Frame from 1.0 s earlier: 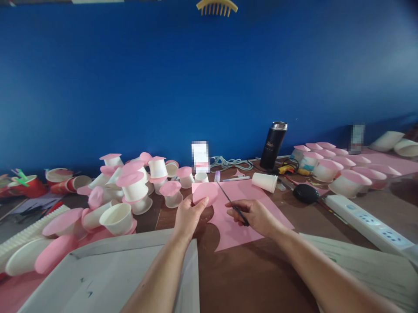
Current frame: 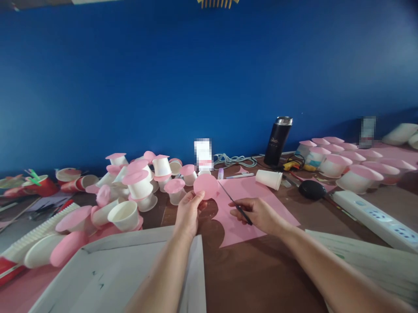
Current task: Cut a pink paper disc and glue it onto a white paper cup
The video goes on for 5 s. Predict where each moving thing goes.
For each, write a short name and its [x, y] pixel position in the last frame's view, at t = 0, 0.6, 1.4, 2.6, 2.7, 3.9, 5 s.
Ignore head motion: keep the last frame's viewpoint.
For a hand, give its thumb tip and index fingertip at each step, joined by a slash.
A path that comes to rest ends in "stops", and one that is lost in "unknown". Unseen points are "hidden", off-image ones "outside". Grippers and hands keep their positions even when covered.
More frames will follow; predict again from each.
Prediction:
pink paper disc: [206, 186] [206, 184] [210, 189] [210, 190] [210, 190] [211, 190] [212, 194]
black-handled scissors: [235, 204] [234, 207] [230, 213] [230, 212] [230, 212] [238, 202] [236, 196]
left hand: [204, 191]/[204, 192] [205, 191]/[204, 196] [214, 195]/[212, 202] [213, 195]/[212, 202] [213, 195]/[213, 201] [212, 195]/[210, 204] [213, 199]/[211, 208]
right hand: [231, 211]/[227, 206] [230, 214]/[229, 213] [227, 222]/[224, 216] [228, 222]/[227, 218] [228, 222]/[227, 217] [245, 211]/[247, 206] [214, 177]/[221, 175]

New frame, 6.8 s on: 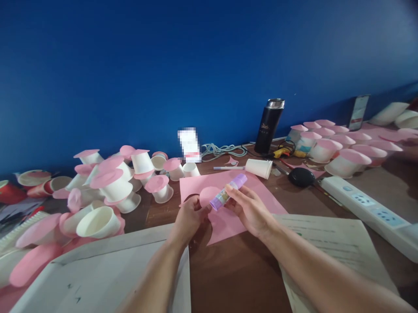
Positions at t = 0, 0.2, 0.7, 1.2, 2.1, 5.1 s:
purple glue stick cap: [216, 203] [216, 201] [217, 200] [211, 207] hidden [183, 206]
right hand: [229, 186]/[228, 191] [227, 186]/[226, 190] [224, 187]/[228, 191] [220, 193]/[221, 195] [226, 193]/[223, 188] [229, 186]/[230, 191]

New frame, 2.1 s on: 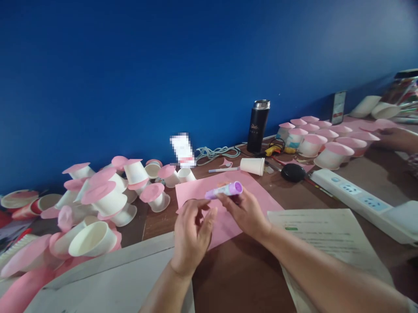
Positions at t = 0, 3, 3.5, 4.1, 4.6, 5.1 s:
left hand: [212, 211]/[211, 207] [209, 226]/[207, 221] [211, 223]/[211, 217] [211, 223]/[212, 222] [212, 222]/[213, 218] [210, 212]/[210, 218]
right hand: [220, 195]/[218, 191] [224, 188]/[225, 193] [223, 186]/[217, 193] [225, 185]/[218, 191] [227, 183]/[220, 190] [220, 189]/[215, 198]

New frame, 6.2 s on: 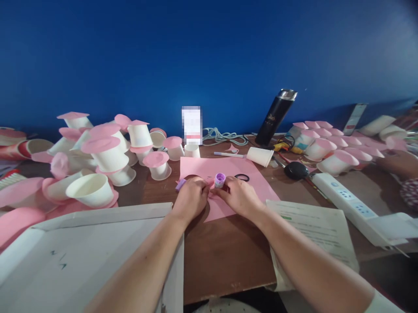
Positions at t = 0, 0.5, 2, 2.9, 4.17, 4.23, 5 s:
pink paper disc: [212, 189] [214, 188] [212, 189] [211, 188] [205, 173] [206, 173] [224, 171]
purple and white glue stick: [219, 182] [226, 178] [223, 179] [220, 181] [240, 171] [238, 174] [196, 164]
left hand: [208, 185]/[208, 193] [207, 185]/[207, 193] [207, 186]/[207, 193] [207, 186]/[207, 193] [201, 178]/[200, 189] [202, 178]/[200, 189] [206, 181]/[207, 165]
right hand: [213, 188]/[218, 187] [217, 182]/[222, 185] [214, 185]/[218, 184] [212, 186]/[216, 184] [235, 167]/[239, 170] [235, 168]/[239, 169] [228, 173]/[233, 182]

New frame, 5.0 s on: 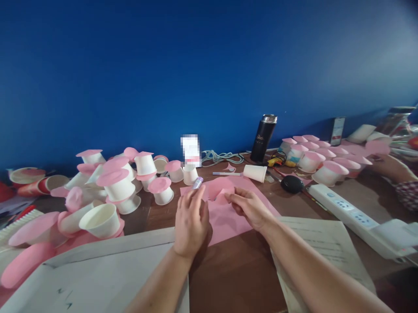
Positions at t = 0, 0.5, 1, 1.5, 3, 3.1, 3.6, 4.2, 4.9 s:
pink paper disc: [222, 191] [218, 196] [219, 196] [219, 194] [221, 198] [216, 194] [216, 192] [210, 201] [211, 202]
left hand: [206, 202]/[206, 187] [209, 200]/[210, 203] [211, 201]/[212, 207] [212, 201]/[214, 209] [216, 207]/[215, 214] [213, 205]/[213, 211] [214, 203]/[213, 208] [211, 202]/[210, 202] [212, 201]/[212, 200]
right hand: [225, 193]/[232, 200] [223, 196]/[230, 203] [223, 196]/[229, 203] [223, 196]/[232, 204] [219, 197]/[223, 205] [222, 194]/[224, 203] [217, 201]/[223, 207] [212, 209]/[215, 213] [209, 211]/[206, 212]

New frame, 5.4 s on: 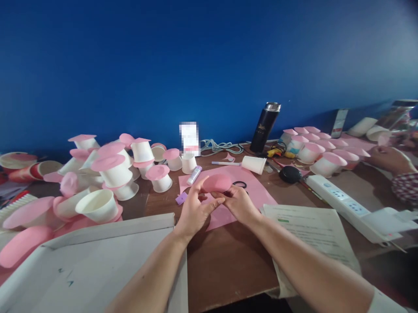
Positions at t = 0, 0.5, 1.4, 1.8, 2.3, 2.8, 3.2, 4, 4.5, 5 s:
pink paper disc: [216, 183] [212, 185] [222, 195] [230, 184] [233, 186] [233, 186] [233, 186] hidden hidden hidden
purple and white glue stick: [194, 176] [194, 176] [194, 176] [197, 172] [227, 178] [240, 180] [244, 177] [232, 181] [231, 182] [224, 191]
short white paper cup: [189, 163] [189, 163] [189, 163] [189, 163] [189, 163] [191, 164] [199, 169] [210, 200] stops
left hand: [221, 198]/[213, 182] [205, 190]/[207, 188] [193, 166]/[183, 155] [197, 170]/[185, 167] [226, 183]/[220, 184] [194, 165]/[197, 151] [202, 169]/[205, 156] [219, 206]/[211, 190] stops
right hand: [213, 193]/[209, 191] [216, 190]/[216, 189] [222, 185]/[223, 178] [230, 181]/[230, 175] [230, 174]/[227, 183] [240, 166]/[233, 177] [243, 164]/[236, 175] [228, 182]/[225, 177] [225, 185]/[224, 175] [218, 195]/[217, 190]

